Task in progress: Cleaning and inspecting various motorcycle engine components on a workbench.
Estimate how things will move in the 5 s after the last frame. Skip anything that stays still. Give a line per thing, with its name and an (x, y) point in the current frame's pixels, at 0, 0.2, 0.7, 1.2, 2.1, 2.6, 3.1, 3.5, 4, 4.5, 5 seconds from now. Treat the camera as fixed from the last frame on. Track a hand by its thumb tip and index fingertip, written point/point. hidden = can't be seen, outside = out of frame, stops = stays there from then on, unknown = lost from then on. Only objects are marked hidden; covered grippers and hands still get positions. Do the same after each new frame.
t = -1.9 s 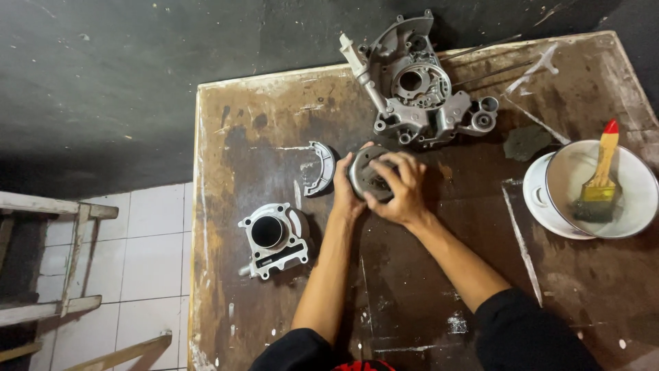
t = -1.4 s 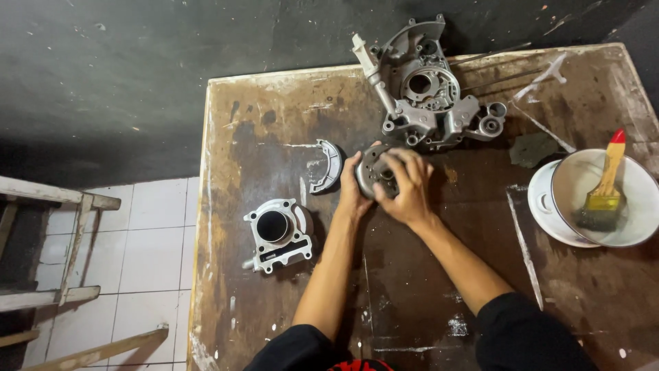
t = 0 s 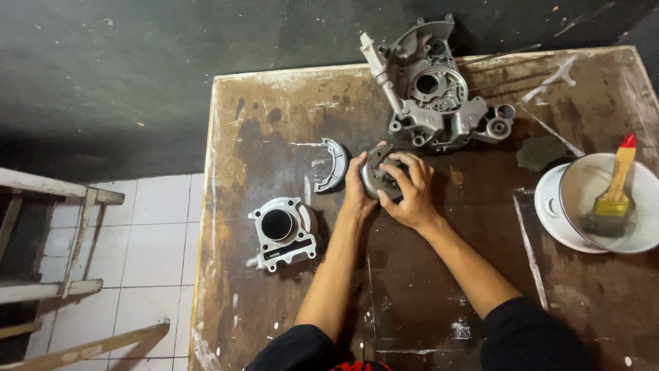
small gray sandpaper piece: (389, 164) (387, 165) (388, 166) (393, 156) (386, 164) (394, 166) (399, 153) (387, 166) (397, 153) (396, 156) (387, 161)
right hand: (377, 191)/(383, 166) (376, 192)/(382, 167) (377, 189)/(386, 164) (367, 201)/(386, 166) stops

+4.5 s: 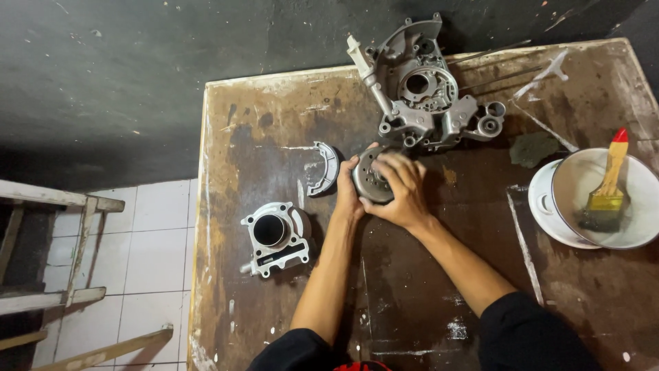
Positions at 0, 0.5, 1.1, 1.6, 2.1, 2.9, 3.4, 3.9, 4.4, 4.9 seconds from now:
right hand: (363, 201)/(371, 170) (362, 200)/(365, 177) (361, 202)/(361, 182) (362, 198)/(377, 167) (364, 199)/(371, 172) (364, 199)/(374, 167) (366, 197)/(382, 160) (361, 202)/(365, 178) (363, 198)/(378, 166) (362, 200)/(371, 174)

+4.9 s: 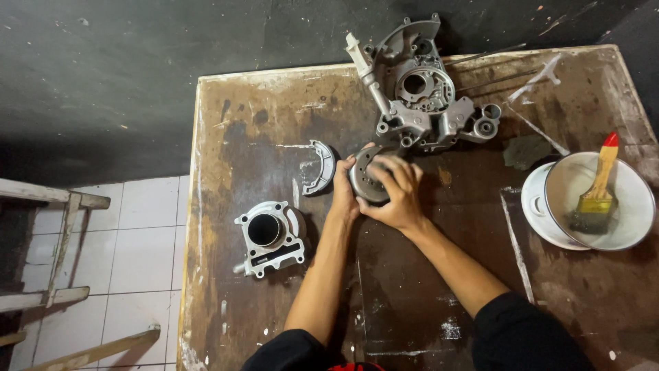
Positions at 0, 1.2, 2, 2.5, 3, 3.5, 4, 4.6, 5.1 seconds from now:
small gray sandpaper piece: (381, 159) (377, 163) (388, 153) (373, 159) (380, 165) (381, 163) (375, 168) (378, 174) (384, 169)
left hand: (350, 159)/(371, 145) (349, 163)/(371, 146) (350, 164)/(371, 147) (350, 164)/(368, 159) (351, 164)/(373, 147) stops
right hand: (358, 200)/(367, 174) (361, 203)/(365, 175) (360, 200)/(382, 162) (358, 203)/(367, 175) (362, 201)/(378, 168) (359, 203)/(368, 174) (359, 204)/(363, 181) (360, 205)/(369, 179) (364, 202)/(379, 170)

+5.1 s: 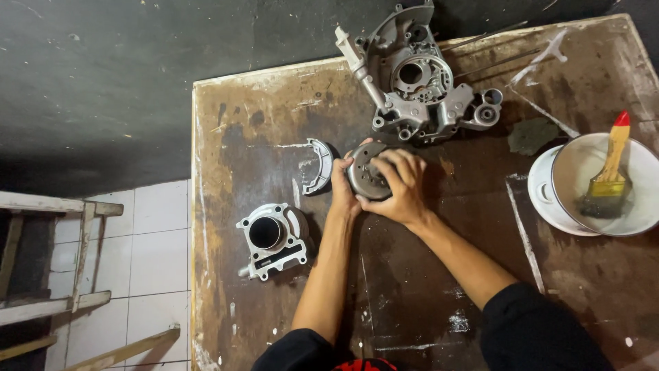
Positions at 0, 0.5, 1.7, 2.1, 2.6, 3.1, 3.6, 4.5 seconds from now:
small gray sandpaper piece: (382, 161) (376, 167) (381, 161) (376, 162) (377, 162) (375, 152) (377, 159) (374, 177)
right hand: (363, 196)/(376, 162) (358, 200)/(362, 180) (360, 198)/(372, 168) (359, 199)/(365, 179) (361, 197)/(367, 165) (361, 198)/(376, 156) (358, 197)/(366, 171) (361, 199)/(371, 167)

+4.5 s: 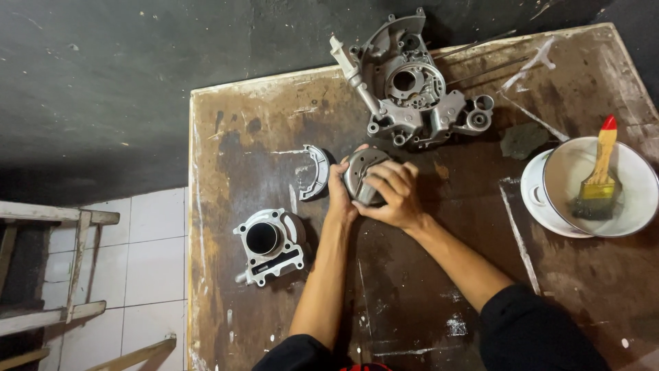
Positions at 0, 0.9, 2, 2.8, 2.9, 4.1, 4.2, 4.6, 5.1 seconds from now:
small gray sandpaper piece: (371, 182) (377, 171) (370, 169) (376, 162) (378, 160) (369, 174) (369, 174) (376, 158) (371, 173)

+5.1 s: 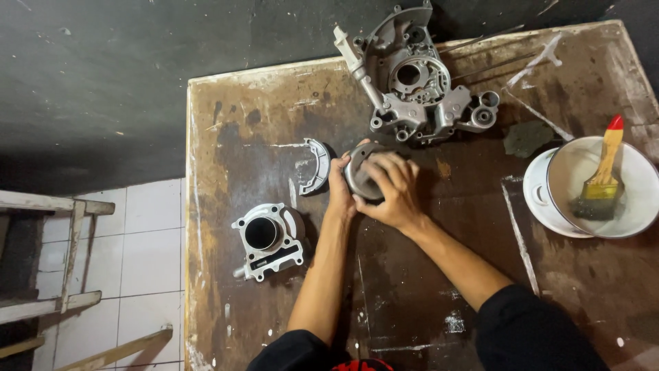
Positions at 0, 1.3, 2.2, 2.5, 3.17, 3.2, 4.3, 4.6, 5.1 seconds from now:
small gray sandpaper piece: (370, 168) (372, 158) (368, 166) (367, 167) (369, 156) (370, 150) (383, 169) (385, 172) (382, 163)
left hand: (345, 158)/(366, 141) (342, 157)/(365, 140) (341, 158)/(364, 141) (342, 159)/(365, 142) (342, 157)/(364, 141) (342, 157)/(364, 140) (342, 156)/(367, 139) (342, 156)/(364, 140) (335, 159)/(351, 138)
right hand: (355, 198)/(362, 173) (355, 197)/(362, 168) (352, 199)/(358, 174) (350, 197)/(355, 180) (351, 197)/(359, 165) (352, 197)/(361, 160) (358, 196)/(376, 170) (360, 196)/(380, 170) (357, 193)/(377, 161)

